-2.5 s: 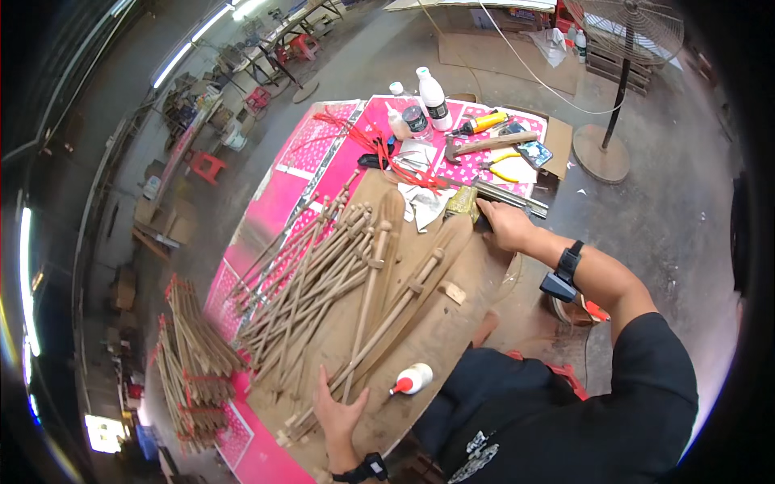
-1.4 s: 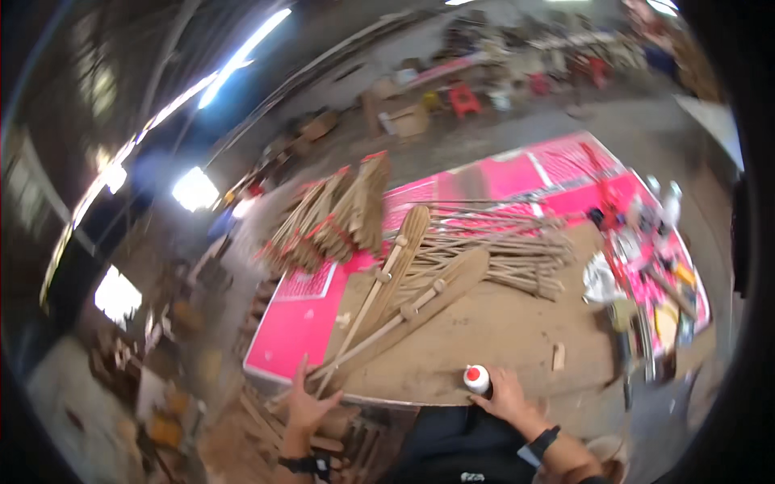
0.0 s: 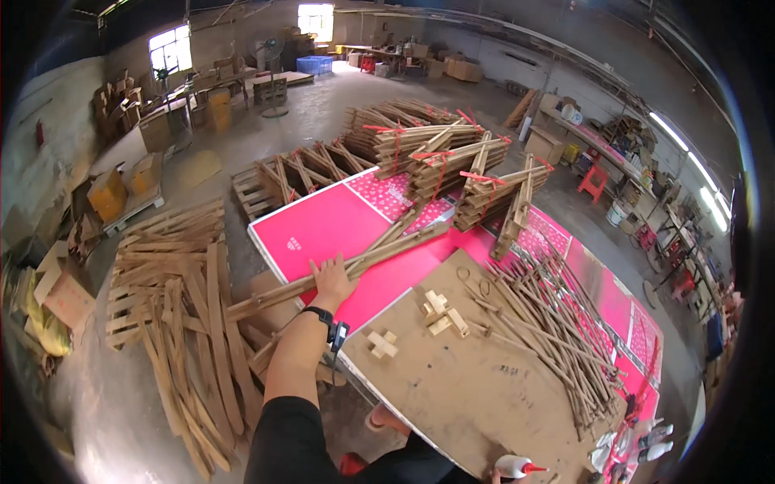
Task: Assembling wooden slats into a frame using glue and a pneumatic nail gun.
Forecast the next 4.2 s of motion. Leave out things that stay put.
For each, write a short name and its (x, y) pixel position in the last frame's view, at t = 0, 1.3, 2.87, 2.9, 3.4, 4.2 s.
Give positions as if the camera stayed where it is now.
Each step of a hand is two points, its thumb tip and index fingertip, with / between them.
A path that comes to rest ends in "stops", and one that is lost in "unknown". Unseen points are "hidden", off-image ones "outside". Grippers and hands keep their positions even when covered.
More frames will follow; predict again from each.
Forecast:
white glue bottle with red nozzle: (513, 467) (537, 451) (517, 453) (516, 453) (508, 461) (513, 476)
wooden slat with attached rod: (378, 244) (332, 293) stops
flat wooden slat with rounded tip: hidden (174, 387) (158, 373) (156, 372) (105, 323) (519, 347)
flat wooden slat with dark streaks: hidden hidden (173, 377) (169, 377) (111, 321) (462, 330)
left hand: (357, 281)/(337, 252) (209, 419)/(188, 422) (168, 431)/(150, 423) (164, 428)/(147, 420) (120, 355)/(122, 353) (532, 404)/(533, 401)
right hand: (492, 472)/(517, 461) (518, 453)/(528, 443) (501, 454)/(524, 444) (501, 455)/(524, 445) (484, 462)/(510, 454) outside/(533, 462)

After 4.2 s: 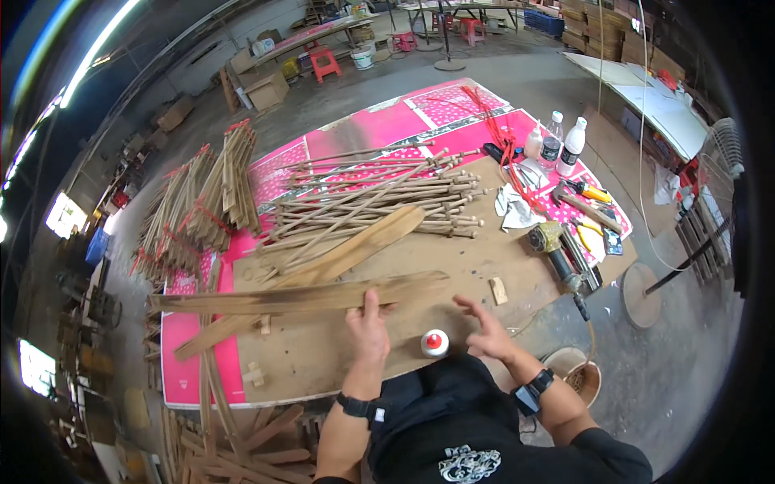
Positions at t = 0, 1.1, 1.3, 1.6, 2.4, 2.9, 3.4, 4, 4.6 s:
flat wooden slat with rounded tip: (317, 271) (390, 330) (397, 336) (391, 329) (403, 314) stops
flat wooden slat with dark streaks: (303, 298) (375, 313) (380, 319) (377, 314) (394, 308) stops
thin wooden rod with knob and blocks: hidden hidden hidden hidden hidden (376, 238) (382, 236) (401, 314) (384, 316)
left hand: (368, 291)/(371, 285) (339, 364)/(323, 339) (350, 370)/(333, 348) (345, 364)/(328, 343) (326, 337)/(313, 319) (325, 249)/(317, 235) (325, 243)/(323, 238) (350, 342)/(348, 335) (359, 337)/(357, 326)
right hand: (463, 342)/(458, 301) (522, 301)/(509, 283) (518, 304)/(508, 280) (509, 311)/(502, 285) (468, 364)/(462, 325) (426, 367)/(431, 337) (425, 365)/(430, 336) (427, 361)/(432, 333) (440, 353)/(446, 327)

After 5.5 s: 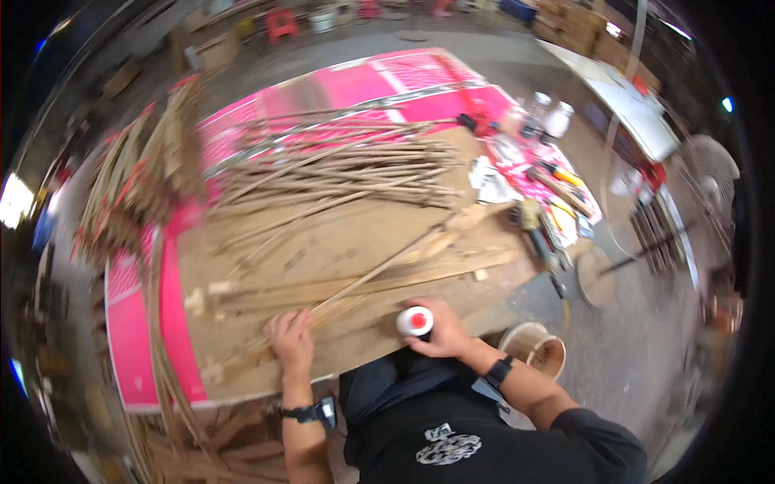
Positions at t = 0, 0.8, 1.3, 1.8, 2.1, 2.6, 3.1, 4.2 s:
white glue bottle with red nozzle: (415, 322) (506, 283) (513, 271) (506, 257) (500, 254) (496, 245) (492, 239) (447, 279)
thin wooden rod with knob and blocks: (357, 283) (372, 278) (373, 278) (371, 279) (370, 278) (370, 277) (369, 277) (360, 285)
right hand: (409, 340)/(410, 304) (492, 306)/(503, 280) (507, 290)/(524, 264) (507, 274)/(518, 247) (502, 267)/(511, 240) (498, 256)/(507, 233) (495, 248)/(505, 228) (453, 288)/(461, 262)

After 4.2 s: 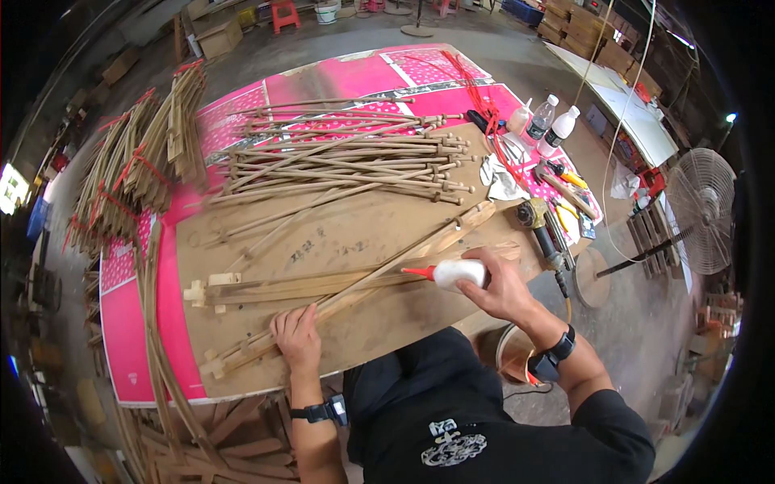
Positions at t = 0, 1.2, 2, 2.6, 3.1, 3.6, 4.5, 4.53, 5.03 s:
white glue bottle with red nozzle: (458, 275) (424, 305) (273, 362) (259, 363) (258, 362) (318, 347) (407, 313) stops
thin wooden rod with knob and blocks: (363, 281) (346, 294) (324, 283) (322, 283) (319, 284) (332, 283) (376, 276) (375, 276) (362, 284)
left hand: (313, 317)/(313, 308) (321, 314)/(321, 306) (334, 308)/(313, 285) (330, 310)/(309, 285) (326, 314)/(309, 288) (330, 304)/(318, 288) (313, 318)/(314, 308) stops
right hand: (460, 284)/(467, 258) (442, 311)/(442, 282) (308, 363)/(295, 331) (294, 363)/(283, 333) (292, 361)/(277, 331) (354, 341)/(352, 315) (399, 328)/(408, 296) (399, 328)/(408, 296) (491, 284)/(505, 250)

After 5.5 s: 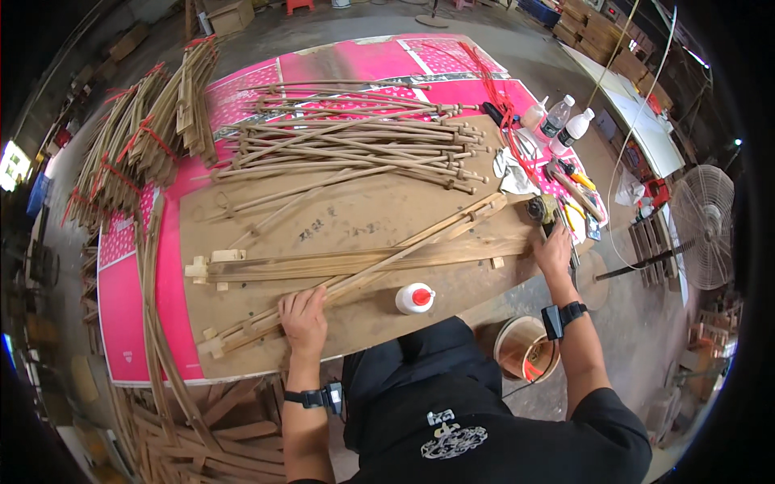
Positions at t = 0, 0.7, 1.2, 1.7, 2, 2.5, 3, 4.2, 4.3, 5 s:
yellow pneumatic nail gun: (547, 218) (558, 207) (450, 239) (445, 239) (443, 237) (445, 238) (439, 236) (412, 249) (413, 249) (536, 210)
right hand: (540, 240)/(559, 218) (546, 220)/(551, 209) (456, 261)/(452, 248) (455, 260)/(452, 247) (453, 259)/(447, 244) (455, 261)/(449, 243) (449, 260)/(443, 242) (428, 269)/(420, 253) (428, 268)/(421, 252) (541, 228)/(548, 194)

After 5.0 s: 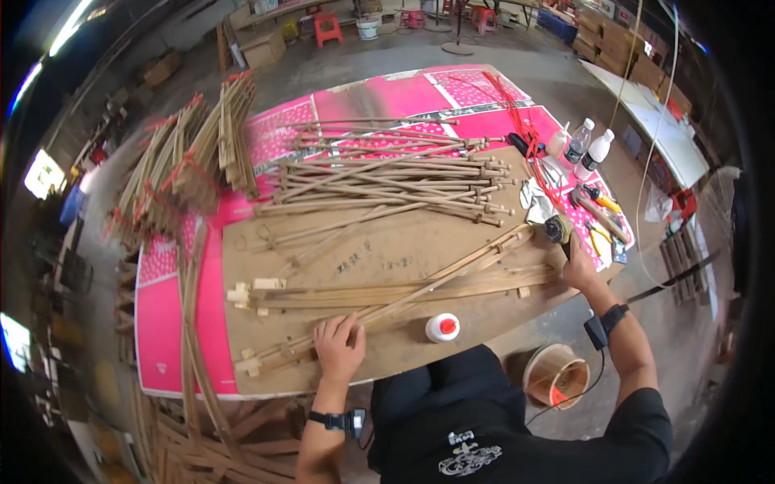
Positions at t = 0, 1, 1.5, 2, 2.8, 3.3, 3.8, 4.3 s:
thin wooden rod with knob and blocks: hidden (385, 208) (393, 204) (410, 194) (403, 287) (395, 287) (391, 287) (400, 287)
left hand: (359, 328)/(356, 318) (322, 204)/(313, 183) (339, 184)/(337, 177) (350, 189)/(356, 179) (366, 294)/(367, 285) (376, 296)/(382, 285) (370, 295)/(373, 285) (373, 295)/(380, 285)
right hand: (567, 255)/(573, 221) (434, 361)/(433, 324) (431, 362)/(432, 325) (430, 353)/(432, 321) (434, 347)/(435, 318) (443, 341)/(446, 312) stops

